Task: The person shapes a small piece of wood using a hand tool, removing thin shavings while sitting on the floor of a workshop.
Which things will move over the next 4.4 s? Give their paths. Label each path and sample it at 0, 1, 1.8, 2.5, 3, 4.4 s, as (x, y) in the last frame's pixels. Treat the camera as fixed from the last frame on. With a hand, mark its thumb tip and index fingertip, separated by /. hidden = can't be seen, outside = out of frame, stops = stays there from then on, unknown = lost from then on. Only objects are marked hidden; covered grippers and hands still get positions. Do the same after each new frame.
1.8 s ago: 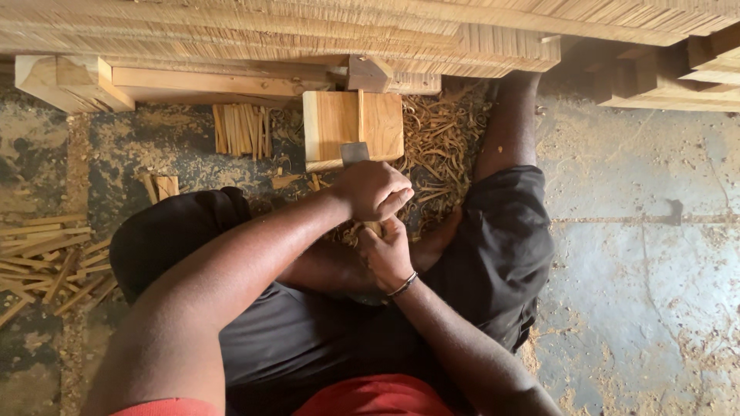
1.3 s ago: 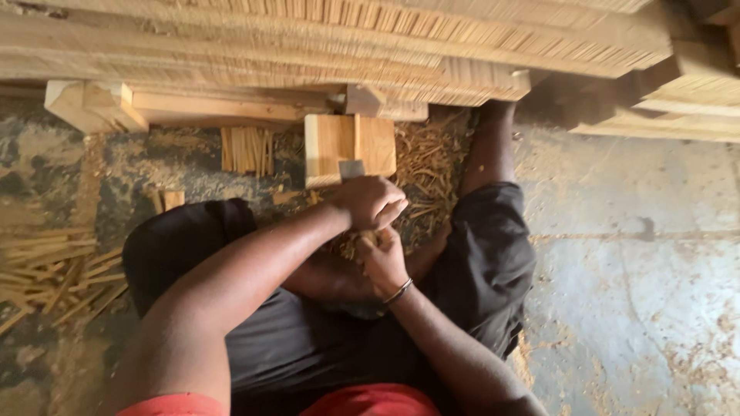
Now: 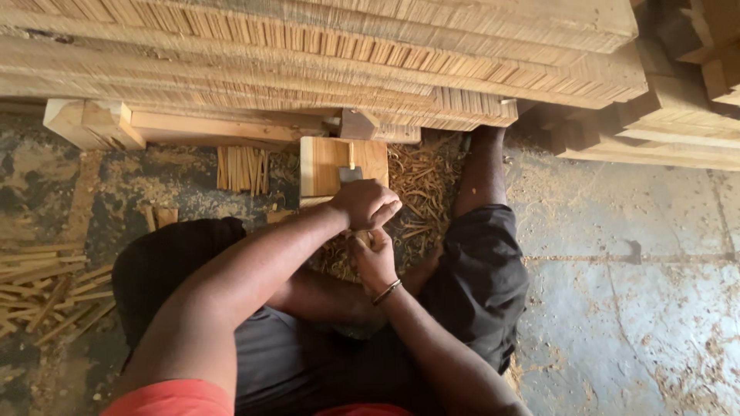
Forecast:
wide chisel with wooden handle: (357, 206) (360, 182) (408, 188) (378, 216) (364, 227) (363, 198)
left hand: (395, 203)/(382, 209) (394, 175)/(385, 181) (339, 174)/(332, 177) (352, 180)/(350, 169) (400, 231)/(392, 234) (404, 190)/(386, 199)
right hand: (350, 232)/(351, 228) (349, 204)/(350, 195) (396, 206)/(414, 180) (372, 243)/(384, 210) (359, 257)/(361, 249) (357, 215)/(359, 216)

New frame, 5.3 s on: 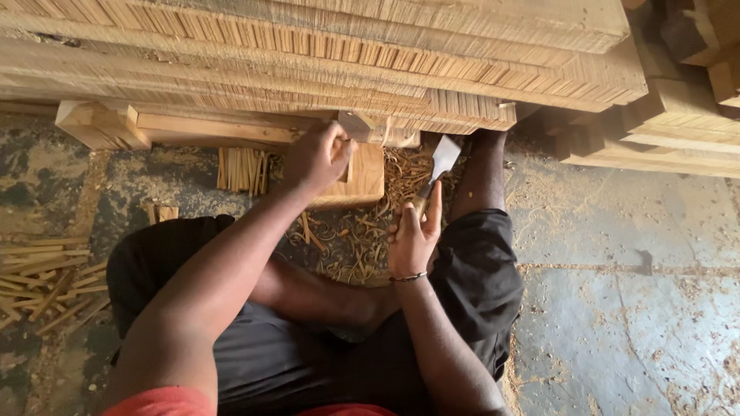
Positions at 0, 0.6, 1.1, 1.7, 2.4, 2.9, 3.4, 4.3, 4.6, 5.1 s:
wide chisel with wooden handle: (427, 188) (421, 196) (406, 199) (377, 206) (354, 225) (357, 183) (385, 175) (378, 210) (363, 221) (361, 220)
small thin wooden stick: (346, 165) (349, 151) (354, 156) (350, 161) (338, 146) (338, 146) (338, 146) (350, 159) stops
left hand: (352, 143)/(342, 145) (336, 161)/(332, 160) (345, 171)/(348, 157) (351, 185)/(346, 170) (392, 227)/(384, 228) (393, 180)/(381, 187) (343, 123)/(344, 131) (352, 181)/(349, 170) (394, 229)/(383, 232) (399, 217)/(387, 224)
right hand: (407, 210)/(439, 186) (401, 213)/(428, 188) (392, 217)/(413, 190) (367, 226)/(383, 195) (351, 256)/(350, 249) (351, 211)/(352, 210) (374, 202)/(394, 169) (367, 232)/(383, 203) (355, 253)/(359, 242) (359, 251)/(359, 243)

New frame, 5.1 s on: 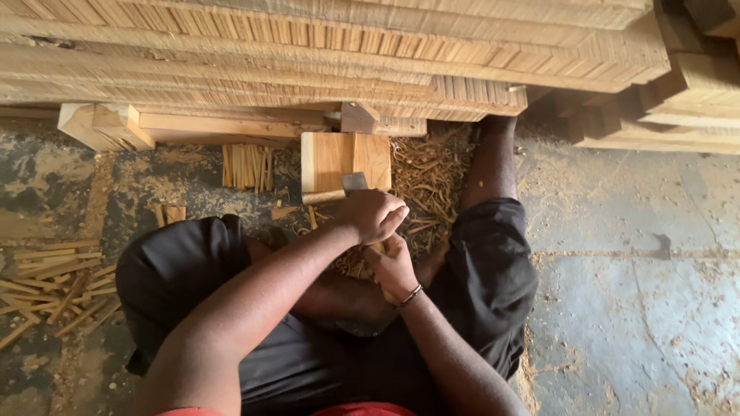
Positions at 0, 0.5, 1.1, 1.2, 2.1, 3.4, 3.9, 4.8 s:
wide chisel with wooden handle: (367, 216) (363, 167) (373, 207) (370, 216) (358, 165) (382, 192) (375, 207) (362, 173)
left hand: (405, 212)/(393, 220) (399, 163)/(392, 167) (412, 209)/(402, 214) (410, 213)/(397, 219) (388, 150)/(382, 158) (356, 173)/(349, 164) (361, 166)/(366, 152) (401, 156)/(394, 159)
right hand: (365, 248)/(365, 239) (358, 197)/(357, 190) (367, 243)/(369, 236) (365, 251)/(367, 239) (352, 193)/(351, 186) (376, 213)/(388, 184) (370, 237)/(383, 202) (356, 192)/(355, 188)

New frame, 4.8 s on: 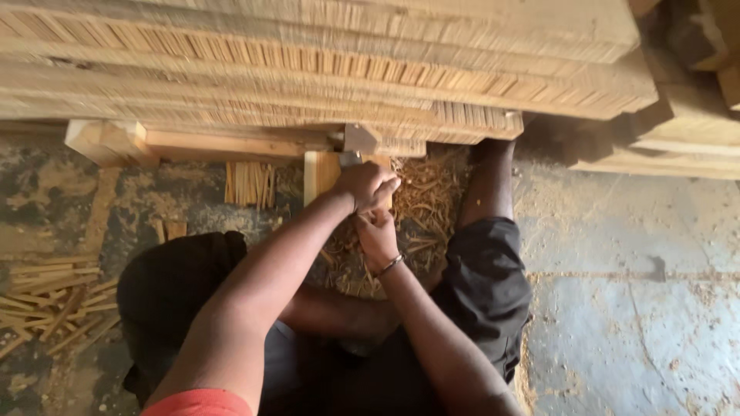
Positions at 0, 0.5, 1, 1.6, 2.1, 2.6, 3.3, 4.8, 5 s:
wide chisel with wooden handle: (362, 191) (389, 193) (385, 203) (388, 207) (378, 215) (365, 232) (361, 221) (421, 183) (419, 184)
small thin wooden stick: (353, 167) (353, 170) (350, 169) (348, 168) (355, 166) (351, 163) (351, 163) (379, 184) (345, 159)
left hand: (400, 175)/(394, 177) (350, 174)/(347, 177) (340, 185)/(337, 189) (343, 184)/(342, 177) (358, 187)/(353, 182) (399, 236)/(393, 238) (401, 214)/(399, 213) (356, 180)/(359, 181) (328, 158)/(324, 159)
right hand: (355, 209)/(355, 205) (383, 217)/(397, 188) (379, 225)/(393, 197) (381, 228)/(396, 200) (371, 233)/(384, 207) (358, 260)/(360, 254) (357, 248)/(357, 244) (403, 206)/(430, 178) (401, 209)/(428, 180)

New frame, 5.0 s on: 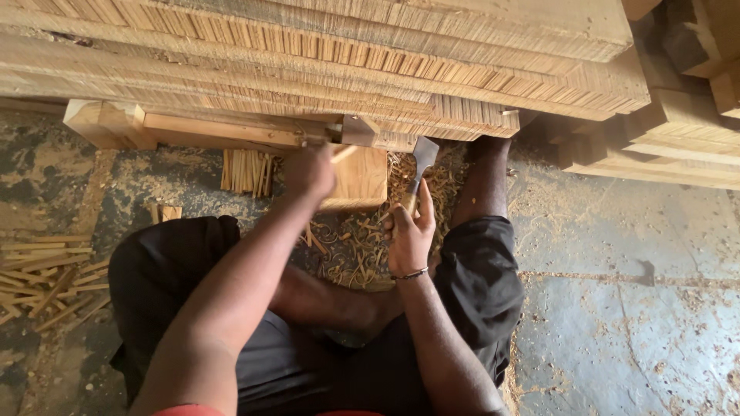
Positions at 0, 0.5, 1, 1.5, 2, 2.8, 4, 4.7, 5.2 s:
wide chisel with wooden handle: (414, 185) (377, 197) (376, 197) (370, 199) (372, 200) (379, 202) (360, 223) (357, 201) (361, 187)
small thin wooden stick: (341, 156) (350, 156) (370, 140) (384, 174) (388, 177) (342, 161) (344, 157) (348, 153) (343, 167)
left hand: (325, 154)/(320, 156) (359, 155)/(359, 153) (366, 164)/(366, 125) (379, 167)/(381, 164) (380, 168)/(384, 164) (342, 182)/(334, 178) (334, 176)/(344, 166) (331, 165)/(345, 154) (329, 155)/(337, 150)
right hand: (395, 209)/(423, 181) (365, 219)/(384, 190) (363, 217)/(381, 189) (359, 222)/(377, 191) (361, 223)/(378, 194) (369, 219)/(387, 193) (352, 250)/(367, 217) (353, 219)/(362, 192) (357, 207)/(367, 180)

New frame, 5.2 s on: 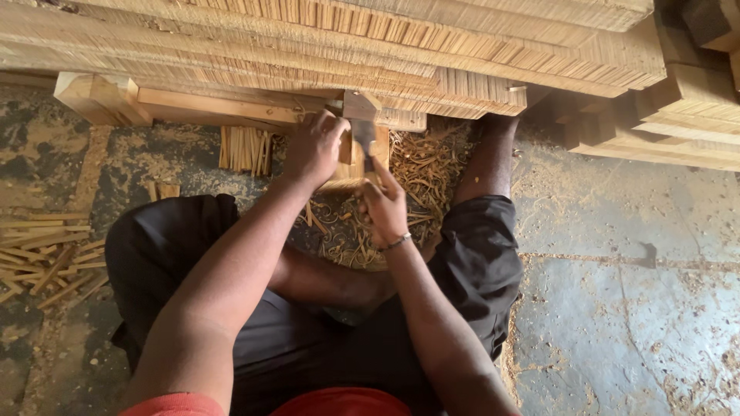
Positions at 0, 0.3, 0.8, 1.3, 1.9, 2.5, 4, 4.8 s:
wide chisel with wooden handle: (369, 165) (404, 175) (391, 178) (382, 183) (381, 189) (368, 205) (365, 168) (400, 167)
small thin wooden stick: (350, 144) (352, 163) (355, 154) (358, 145) (358, 133) (358, 135) (367, 132) (367, 132)
left hand: (337, 132)/(344, 127) (355, 153)/(348, 160) (360, 146)/(348, 144) (350, 167)/(351, 148) (360, 164)/(355, 134) (343, 144)/(355, 134) (340, 159)/(362, 142) (344, 128)/(344, 108)
right hand: (365, 186)/(375, 158) (396, 195)/(411, 169) (387, 196)/(399, 171) (377, 203)/(387, 178) (375, 207)/(387, 183) (363, 229)/(373, 197) (361, 179)/(366, 157) (401, 185)/(406, 156)

